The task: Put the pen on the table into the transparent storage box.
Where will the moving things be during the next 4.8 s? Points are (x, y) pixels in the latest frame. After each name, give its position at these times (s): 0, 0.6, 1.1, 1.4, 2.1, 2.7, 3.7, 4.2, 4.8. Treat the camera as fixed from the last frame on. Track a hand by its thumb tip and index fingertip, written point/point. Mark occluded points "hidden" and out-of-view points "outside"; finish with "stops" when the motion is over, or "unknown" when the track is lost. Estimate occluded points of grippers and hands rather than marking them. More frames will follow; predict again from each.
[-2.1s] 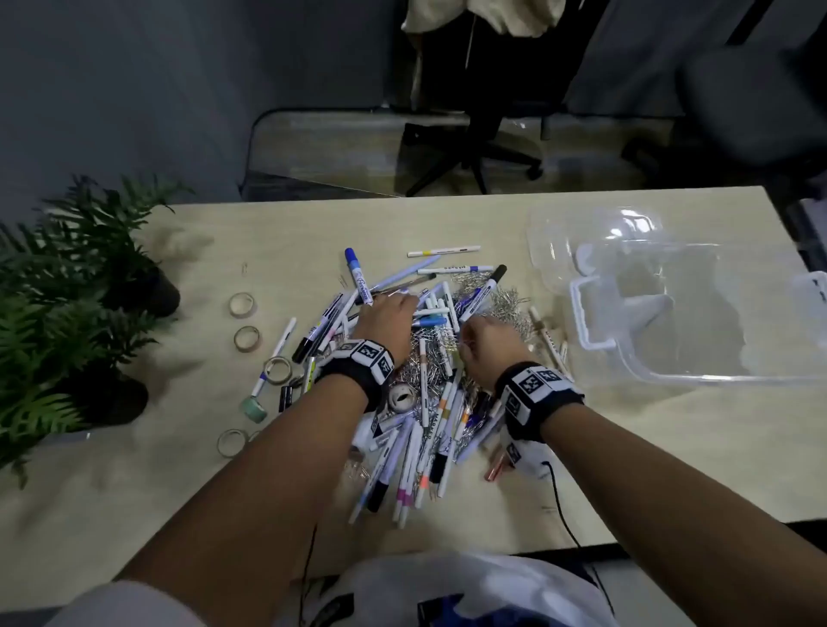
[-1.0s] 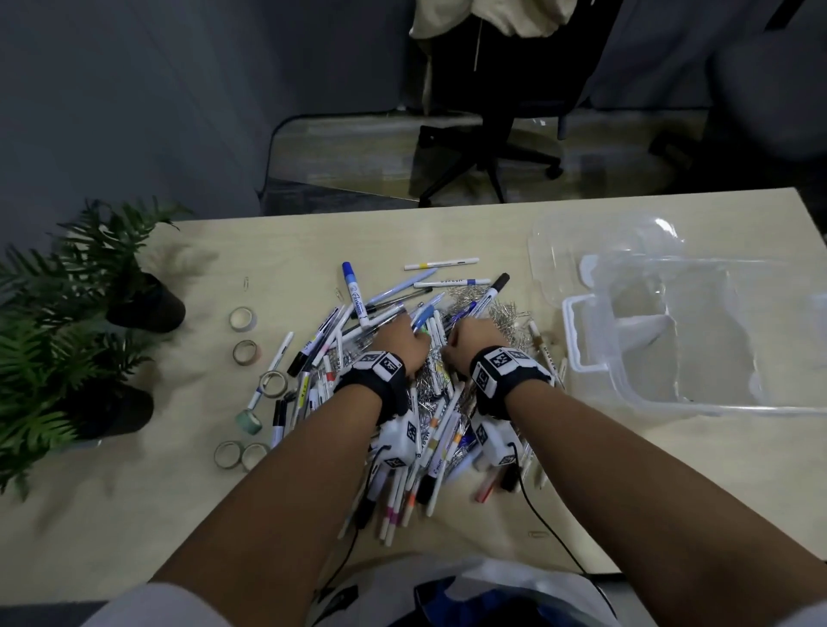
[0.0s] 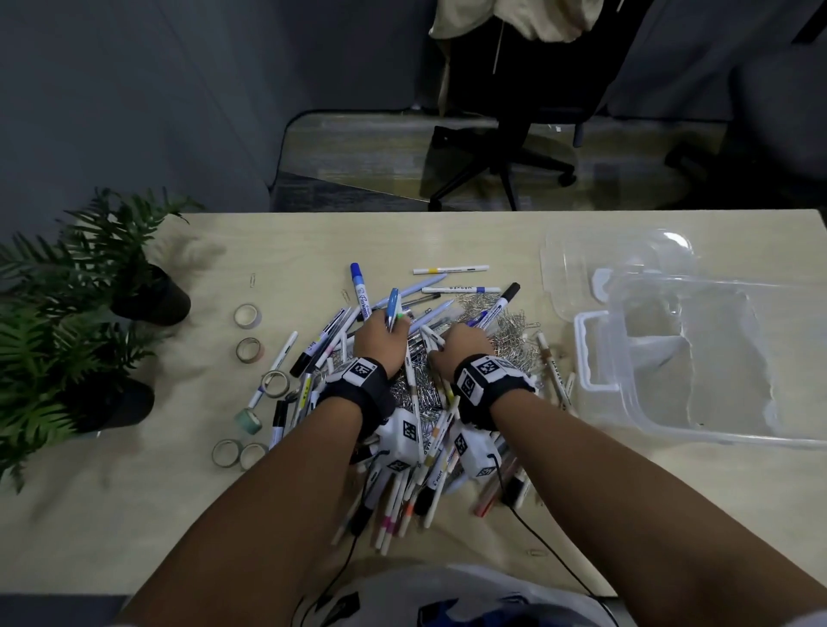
bunch of pens with blue and green caps: (393, 310) (411, 323) (401, 336) (412, 353) (467, 279) (688, 294) (802, 329) (788, 399) hidden
small bunch of white pens: (433, 337) (470, 312) (438, 341) (438, 346) (498, 310) (791, 298) outside hidden hidden
left hand: (404, 315)/(400, 322) (424, 330)/(411, 344) (410, 353)/(392, 358) (420, 379)/(400, 381) (482, 288)/(475, 311) (706, 290)/(709, 303) (806, 340)/(797, 343) outside/(790, 331) (702, 276)/(712, 291)
right hand: (432, 352)/(449, 353) (464, 320)/(471, 317) (430, 359)/(447, 357) (433, 370)/(454, 370) (490, 319)/(491, 322) (787, 311)/(759, 308) outside outside/(818, 338) (741, 306)/(730, 312)

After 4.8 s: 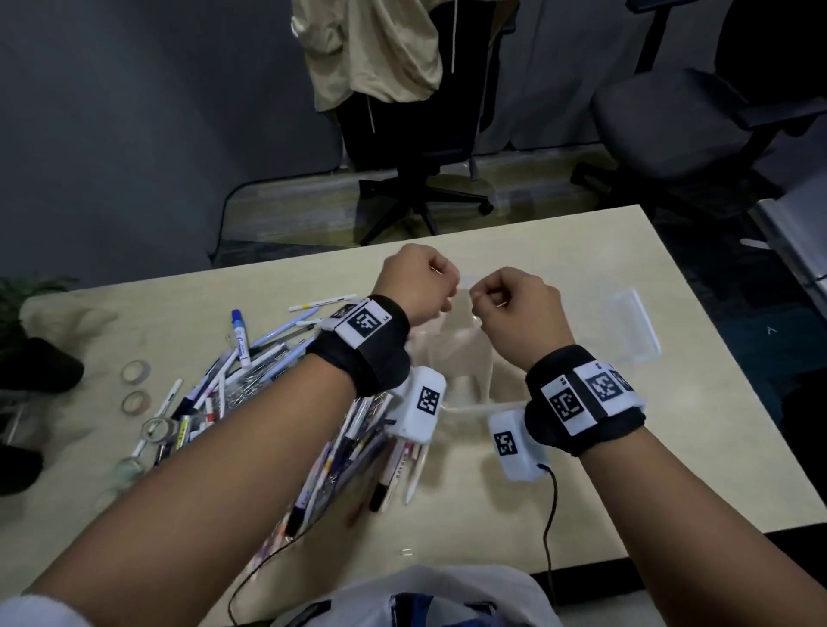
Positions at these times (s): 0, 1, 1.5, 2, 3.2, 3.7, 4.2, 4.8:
bunch of white pens with pink and yellow bands: hidden hidden (309, 435) (298, 422) (307, 430) (309, 428) (326, 419) (411, 453)
bunch of thin white pens: hidden (416, 439) (417, 438) (419, 431) (425, 436) (424, 437) (424, 429) (428, 424)
left hand: (447, 273)/(456, 284) (310, 443)/(305, 436) (309, 437)/(304, 435) (307, 427)/(299, 427) (314, 438)/(295, 448) (313, 433)/(301, 440) (326, 427)/(316, 437) (413, 468)/(401, 451)
right hand: (480, 292)/(474, 298) (411, 459)/(420, 463) (410, 469)/(426, 480) (405, 449)/(411, 447) (413, 464)/(432, 463) (408, 465)/(430, 464) (407, 448)/(428, 455) (421, 434)/(437, 440)

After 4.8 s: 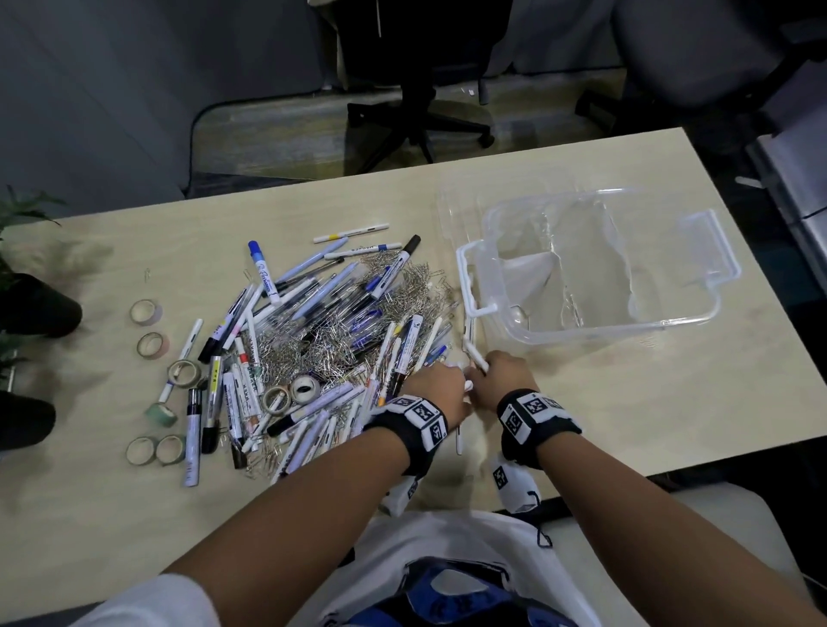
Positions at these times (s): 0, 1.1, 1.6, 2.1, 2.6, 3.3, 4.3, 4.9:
bunch of white pens with pink and yellow bands: (465, 385) (412, 344) (430, 341) (426, 338) (406, 332) (382, 315) (653, 254) (649, 273)
bunch of thin white pens: (476, 357) (453, 336) (449, 330) (448, 332) (450, 338) (433, 336) (753, 218) (748, 216)
left hand: (470, 400)/(453, 384) (411, 351)/(397, 358) (422, 358)/(408, 356) (422, 355)/(407, 358) (409, 345)/(394, 349) (384, 319)/(374, 334) (666, 228)/(642, 238) (667, 225)/(650, 223)
right hand: (470, 367)/(484, 373) (453, 357)/(463, 358) (460, 344)/(468, 332) (466, 350)/(478, 318) (459, 350)/(469, 348) (440, 351)/(446, 342) (709, 239)/(716, 262) (693, 239)/(712, 262)

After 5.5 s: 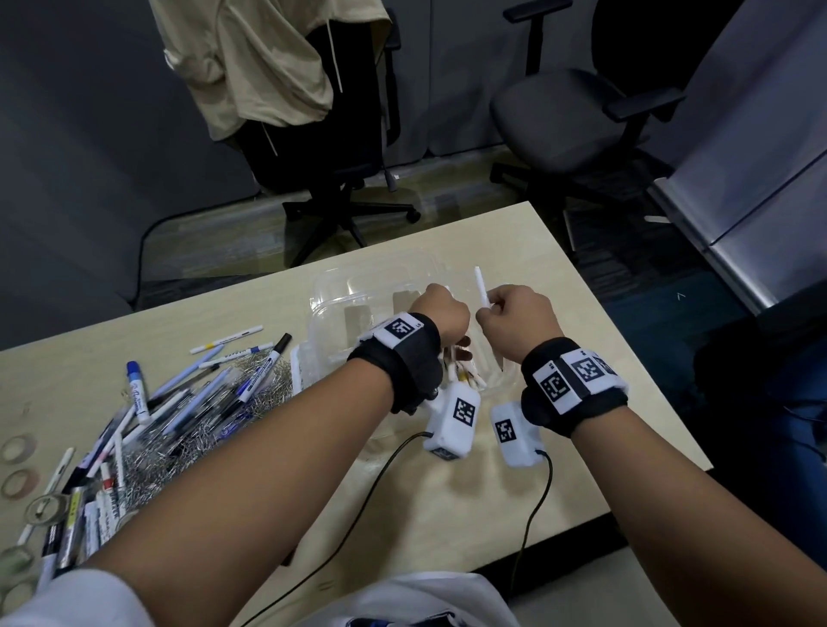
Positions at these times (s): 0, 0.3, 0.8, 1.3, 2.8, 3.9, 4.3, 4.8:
bunch of thin white pens: (482, 291) (468, 357) (468, 357) hidden hidden hidden hidden hidden
bunch of white markers with red and pink bands: hidden hidden hidden hidden hidden (160, 497) (187, 542) (198, 555)
bunch of white markers with purple band: hidden hidden hidden hidden hidden (235, 454) (236, 452) (228, 488)
left hand: (452, 313)/(446, 310) (458, 309)/(446, 294) (436, 307)/(451, 308) (237, 323)/(244, 332) (200, 539)/(198, 534) (155, 509)/(156, 511) (169, 559)/(163, 563) (174, 570)/(181, 561)
right hand: (488, 309)/(485, 311) (488, 314)/(483, 309) (464, 315)/(457, 322) (293, 348)/(292, 356) (244, 499)/(259, 513) (231, 481)/(244, 496) (224, 483)/(240, 487) (228, 523)/(245, 533)

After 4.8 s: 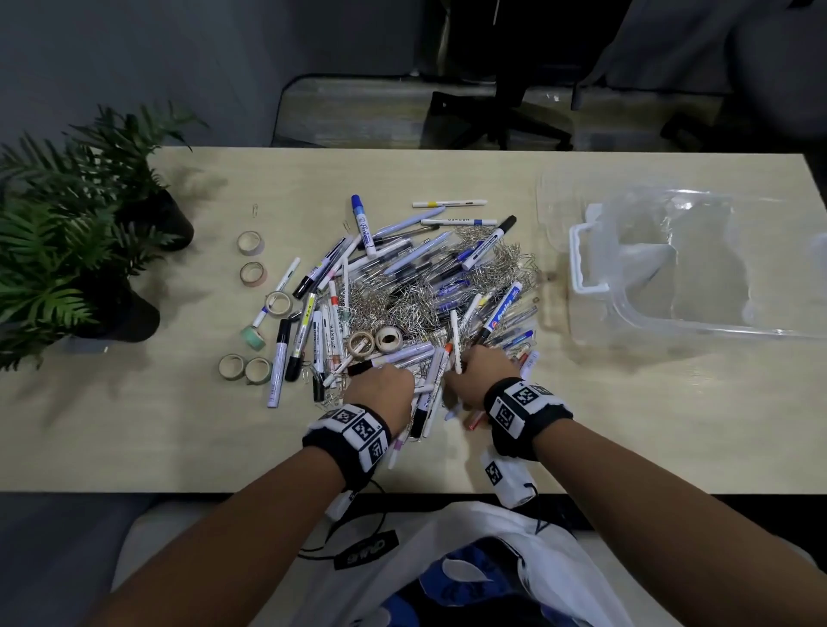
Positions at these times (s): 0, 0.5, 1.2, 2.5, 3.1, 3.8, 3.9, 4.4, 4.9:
bunch of white markers with red and pink bands: (419, 389) (373, 351) (304, 323) (326, 269) (287, 266) (306, 222) (317, 227) (347, 238) (343, 241)
bunch of white markers with purple band: (455, 341) (450, 348) (455, 323) (336, 254) (347, 266) (392, 222) (386, 226) (401, 224) (437, 209)
left hand: (399, 394)/(400, 389) (378, 334)/(366, 354) (305, 339)/(306, 349) (336, 285)/(322, 289) (303, 274)/(301, 289) (314, 226)/(305, 244) (320, 231)/(313, 246) (337, 251)/(334, 248) (335, 256)/(330, 252)
right hand: (451, 372)/(463, 386) (437, 381)/(456, 391) (444, 343)/(455, 353) (345, 276)/(357, 283) (339, 283)/(359, 294) (382, 243)/(391, 245) (381, 239)/(391, 249) (399, 239)/(406, 249) (453, 226)/(451, 218)

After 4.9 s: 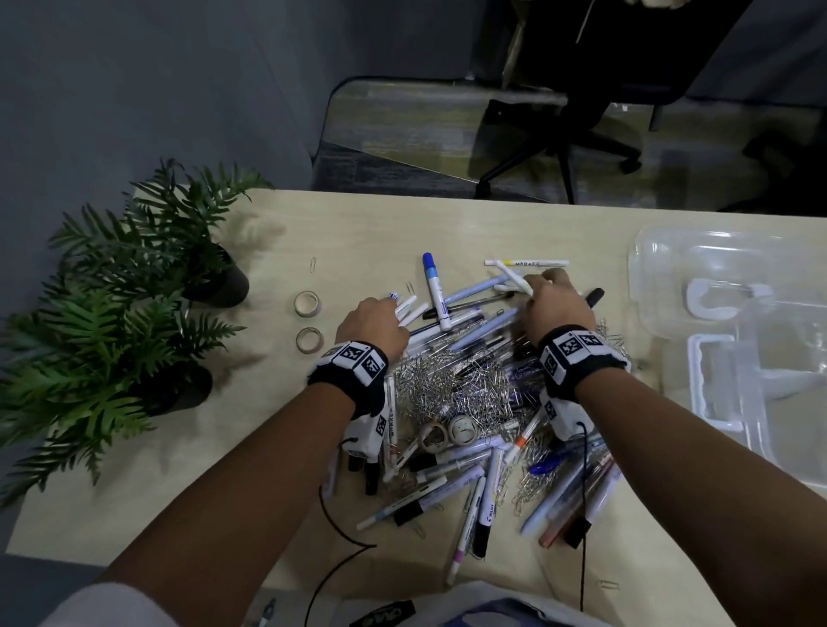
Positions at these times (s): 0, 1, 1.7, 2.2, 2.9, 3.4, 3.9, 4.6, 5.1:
bunch of white markers with red and pink bands: (407, 309) (414, 292) (732, 325) outside outside outside outside outside hidden
bunch of white markers with purple band: (514, 278) (507, 260) outside outside outside outside outside outside hidden
left hand: (399, 327)/(393, 319) (416, 300)/(400, 311) (775, 310)/(764, 331) outside outside outside outside outside outside
right hand: (533, 301)/(529, 288) (521, 287)/(522, 264) outside/(823, 328) outside outside outside outside outside outside

